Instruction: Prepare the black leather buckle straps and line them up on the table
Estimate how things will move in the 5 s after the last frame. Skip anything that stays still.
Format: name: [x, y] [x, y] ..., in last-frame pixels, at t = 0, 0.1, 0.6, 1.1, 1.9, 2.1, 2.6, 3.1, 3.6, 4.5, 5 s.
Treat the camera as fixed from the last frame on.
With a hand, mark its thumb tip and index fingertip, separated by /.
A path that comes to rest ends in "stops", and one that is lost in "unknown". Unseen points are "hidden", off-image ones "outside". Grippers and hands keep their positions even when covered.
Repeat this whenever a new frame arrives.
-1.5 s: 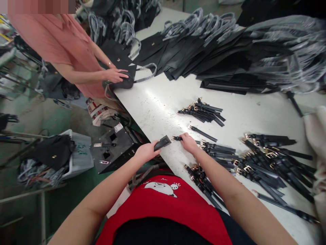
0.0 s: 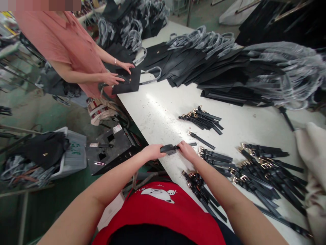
black handheld trimmer tool with hose: [167, 148] [166, 149] [166, 149] [172, 149] [177, 151] [181, 148] [174, 140] [170, 151] [168, 151] [171, 153] [161, 150]
left hand: [167, 155]/[164, 150] [167, 155]/[164, 150] [163, 156]/[162, 149] [170, 156]/[167, 151] [176, 157]/[173, 152] [177, 155]/[173, 150] [173, 147]/[169, 142] [169, 157]/[168, 151] [166, 158]/[164, 152] [170, 159]/[167, 153] [158, 157]/[157, 149]
right hand: [180, 149]/[178, 147] [180, 149]/[178, 147] [180, 148]/[179, 147] [180, 150]/[179, 148] [185, 151]/[182, 147] [186, 151]/[183, 145] [186, 151]/[182, 146] [185, 151]/[182, 148] [186, 151]/[183, 148] [186, 150]/[183, 147] [187, 146]/[185, 145]

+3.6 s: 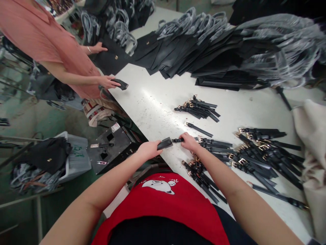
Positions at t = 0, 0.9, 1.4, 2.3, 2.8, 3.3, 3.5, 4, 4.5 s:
black handheld trimmer tool with hose: [165, 144] [168, 145] [158, 144] [160, 142] [162, 146] [161, 148] [167, 141] [163, 143] [163, 143]
black leather buckle strap: [180, 140] [180, 140] [179, 137] [202, 139] [216, 140] stops
black leather buckle strap: [199, 129] [199, 129] [199, 129] [203, 134] [196, 134] [179, 138] stops
left hand: [163, 151]/[161, 145] [167, 151]/[164, 145] [155, 151]/[154, 143] [156, 150]/[157, 142] [159, 154]/[158, 145] [160, 155]/[158, 148] [165, 149]/[163, 143] [161, 151]/[159, 144] [161, 151]/[159, 145]
right hand: [183, 143]/[180, 139] [183, 142]/[180, 139] [184, 137]/[182, 136] [201, 135]/[201, 135] [194, 140]/[195, 136] [178, 140]/[177, 138] [177, 140]/[176, 138] stops

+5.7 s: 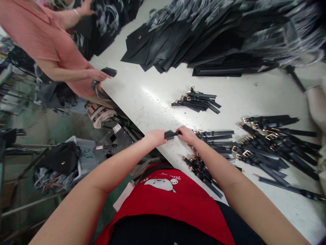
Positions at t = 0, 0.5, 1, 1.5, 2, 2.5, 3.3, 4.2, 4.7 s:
black handheld trimmer tool with hose: [169, 135] [161, 137] [163, 136] [156, 145] [165, 141] [169, 138] [168, 139] [163, 146] [152, 148]
black leather buckle strap: [179, 133] [178, 134] [178, 133] [176, 139] [177, 138] [180, 138] [179, 137] [177, 139] [174, 140]
left hand: [168, 140]/[165, 136] [158, 142]/[156, 137] [161, 143]/[160, 136] [153, 153]/[152, 145] [165, 146]/[161, 142] [166, 145]/[162, 141] [168, 144]/[164, 141] [162, 153]/[159, 148] [150, 156]/[148, 149]
right hand: [180, 135]/[177, 132] [180, 135]/[178, 132] [179, 135]/[178, 132] [178, 141]/[177, 137] [179, 139]/[178, 137] [180, 138]/[178, 136] [179, 138]/[178, 136] [179, 138]/[178, 136] [175, 142]/[175, 138]

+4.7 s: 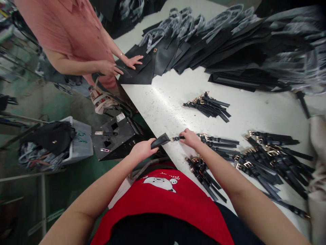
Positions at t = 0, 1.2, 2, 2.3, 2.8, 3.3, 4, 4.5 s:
black handheld trimmer tool with hose: [160, 141] [163, 145] [163, 147] [166, 152] [175, 151] [163, 140] [163, 144] [160, 142]
black leather buckle strap: [180, 137] [180, 148] [179, 148] [181, 148] [183, 147] [182, 148] [204, 152] [204, 132]
left hand: [158, 148]/[155, 141] [161, 153]/[158, 144] [161, 156]/[159, 147] [163, 161]/[161, 153] [174, 157]/[172, 153] [160, 148]/[157, 139] [161, 152]/[159, 142] [157, 149]/[157, 141]
right hand: [181, 140]/[181, 136] [180, 150]/[179, 147] [181, 151]/[179, 147] [184, 151]/[181, 147] [185, 149]/[183, 147] [185, 148]/[185, 145] [205, 155]/[211, 153] [239, 145]/[243, 144]

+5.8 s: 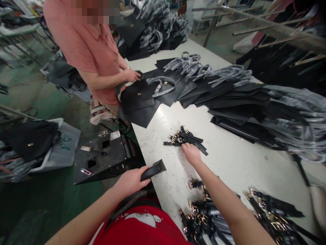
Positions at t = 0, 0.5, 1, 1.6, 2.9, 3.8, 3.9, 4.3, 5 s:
black handheld trimmer tool with hose: [153, 170] [149, 186] [152, 187] [157, 179] [161, 170] [173, 170] [169, 169] [159, 165] [164, 180]
black leather buckle strap: [178, 144] [171, 168] [172, 170] [174, 170] [175, 168] [178, 168] [176, 168] [176, 167] [177, 175]
left hand: [149, 181]/[150, 169] [143, 199]/[145, 184] [148, 199]/[148, 185] [153, 190]/[151, 179] [157, 177]/[154, 169] [169, 176]/[166, 169] [168, 175]/[166, 168] [158, 173]/[154, 165] [161, 190]/[158, 180]
right hand: [185, 149]/[184, 145] [174, 167]/[172, 166] [171, 172]/[170, 167] [172, 172]/[172, 167] [177, 171]/[174, 167] [178, 171]/[176, 164] [178, 171]/[176, 165] [177, 171]/[176, 165] [181, 177]/[178, 173]

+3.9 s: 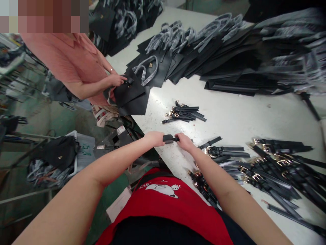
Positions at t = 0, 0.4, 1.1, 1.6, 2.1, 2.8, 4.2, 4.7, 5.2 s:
black handheld trimmer tool with hose: [168, 139] [158, 138] [165, 148] [174, 146] [168, 147] [174, 145] [174, 155] [149, 147] [145, 147]
black leather buckle strap: [177, 139] [176, 139] [178, 145] [182, 144] [180, 145] [183, 145] [183, 151] [180, 152] [180, 152]
left hand: [167, 144]/[165, 140] [158, 144]/[154, 139] [163, 156]/[160, 150] [170, 152]/[167, 148] [167, 152]/[164, 148] [171, 150]/[167, 146] [170, 162]/[168, 156] [146, 156]/[145, 148] [144, 154]/[143, 148]
right hand: [179, 141]/[176, 137] [178, 141]/[176, 137] [182, 146]/[180, 143] [183, 145]/[180, 143] [183, 145]/[180, 143] [184, 145]/[180, 142] [184, 152]/[180, 148] [183, 134]/[182, 132] [182, 116]/[182, 113]

